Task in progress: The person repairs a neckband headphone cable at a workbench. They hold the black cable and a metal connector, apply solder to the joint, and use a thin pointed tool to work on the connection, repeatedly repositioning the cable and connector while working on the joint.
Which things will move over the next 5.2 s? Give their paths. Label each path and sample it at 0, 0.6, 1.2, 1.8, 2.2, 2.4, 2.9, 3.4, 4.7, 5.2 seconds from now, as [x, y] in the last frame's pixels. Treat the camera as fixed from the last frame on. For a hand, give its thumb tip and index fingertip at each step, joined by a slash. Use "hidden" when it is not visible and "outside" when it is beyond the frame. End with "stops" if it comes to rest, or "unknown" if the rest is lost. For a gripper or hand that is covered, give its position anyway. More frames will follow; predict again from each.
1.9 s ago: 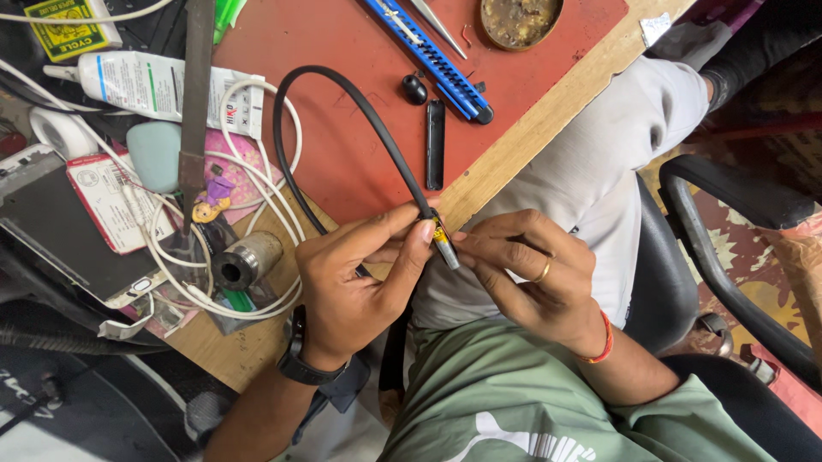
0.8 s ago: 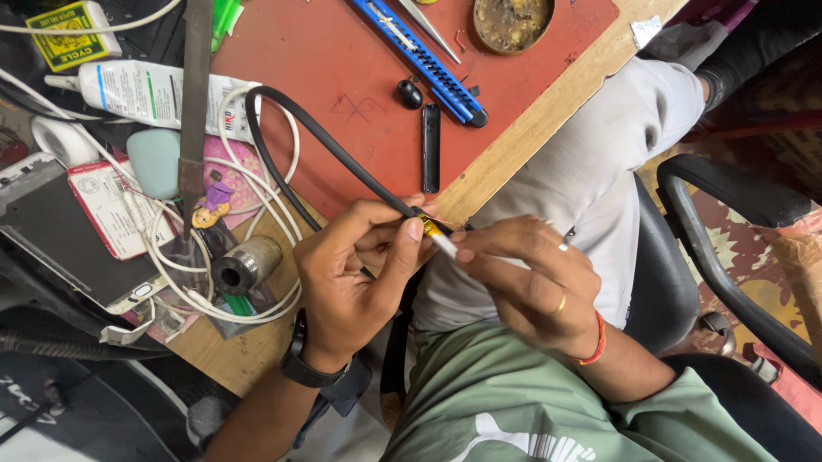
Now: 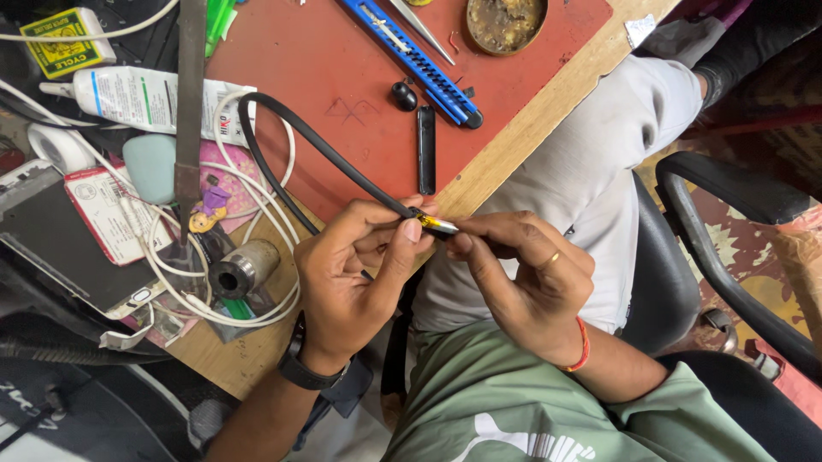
black neckband headphone: [293, 121] [281, 133] [254, 200] [247, 199] [244, 199] [244, 199] [241, 202] [241, 211] [270, 198] [266, 144]
left hand: [412, 226]/[414, 219] [409, 224]/[413, 210] [425, 232]/[423, 193] [419, 237]/[416, 192] [416, 238]/[410, 192] [416, 241]/[410, 193] [416, 242]/[410, 194] [418, 245]/[417, 202] [438, 245]/[448, 216] [407, 213]/[397, 160]
right hand: [465, 236]/[469, 221] [461, 237]/[459, 222] [449, 243]/[452, 226] [465, 220]/[474, 202] [468, 233]/[476, 219] [462, 236]/[471, 219] [463, 237]/[469, 224] [464, 231]/[465, 211] [472, 251]/[482, 231] [493, 130]/[490, 104]

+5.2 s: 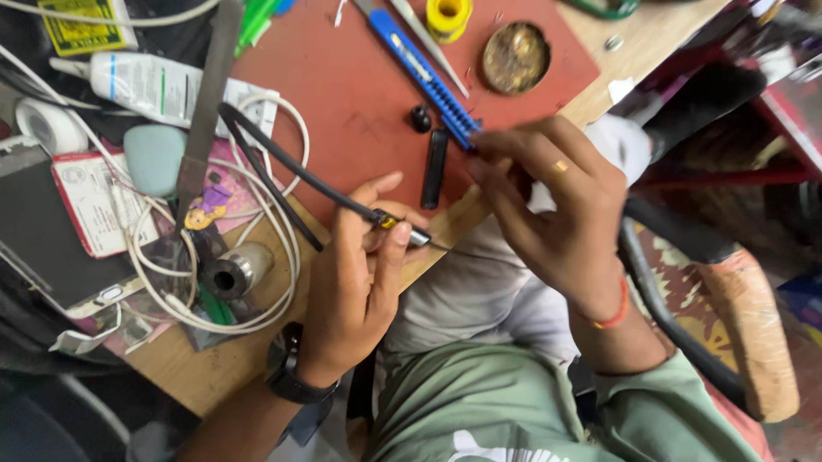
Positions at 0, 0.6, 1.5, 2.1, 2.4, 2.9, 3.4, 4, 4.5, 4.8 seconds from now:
black neckband headphone: [274, 150] [289, 123] [312, 82] [318, 77] [321, 67] [327, 75] [325, 74] [329, 84] [328, 70] [321, 71]
metal tweezers: [424, 38] outside [505, 235] [445, 215] [463, 268] [482, 255] [483, 234] [487, 235] [473, 269] [482, 253]
left hand: [404, 229]/[396, 180] [401, 144]/[387, 115] [441, 218]/[422, 157] [440, 219]/[425, 169] [442, 219]/[427, 181] [442, 223]/[431, 165] [444, 223]/[430, 166] [443, 229]/[435, 168] [440, 217]/[430, 173] [440, 216]/[430, 160]
right hand: [487, 161]/[489, 137] [416, 59]/[429, 46] [453, 217]/[486, 201] [440, 208]/[446, 193] [436, 208]/[437, 207] [447, 211]/[472, 199] [442, 211]/[455, 194] [441, 215]/[459, 199] [454, 210]/[431, 198] [443, 213]/[442, 194]

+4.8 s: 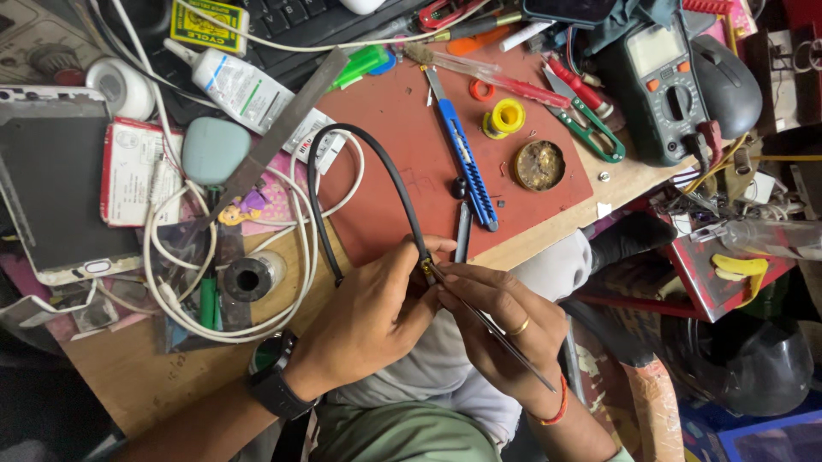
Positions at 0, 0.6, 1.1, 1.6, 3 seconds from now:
black neckband headphone: [379, 149] [388, 146] [376, 181] [326, 151] [384, 132]
metal tweezers: [495, 332] [495, 337] hidden hidden [515, 304]
left hand: [442, 291]/[447, 243] [443, 291]/[447, 248] [410, 299]/[424, 245] [405, 230]/[404, 208] [439, 287]/[436, 251]
right hand: [446, 289]/[456, 274] [450, 281]/[454, 274] [450, 314]/[449, 303] [437, 302]/[426, 276] [454, 278]/[463, 253]

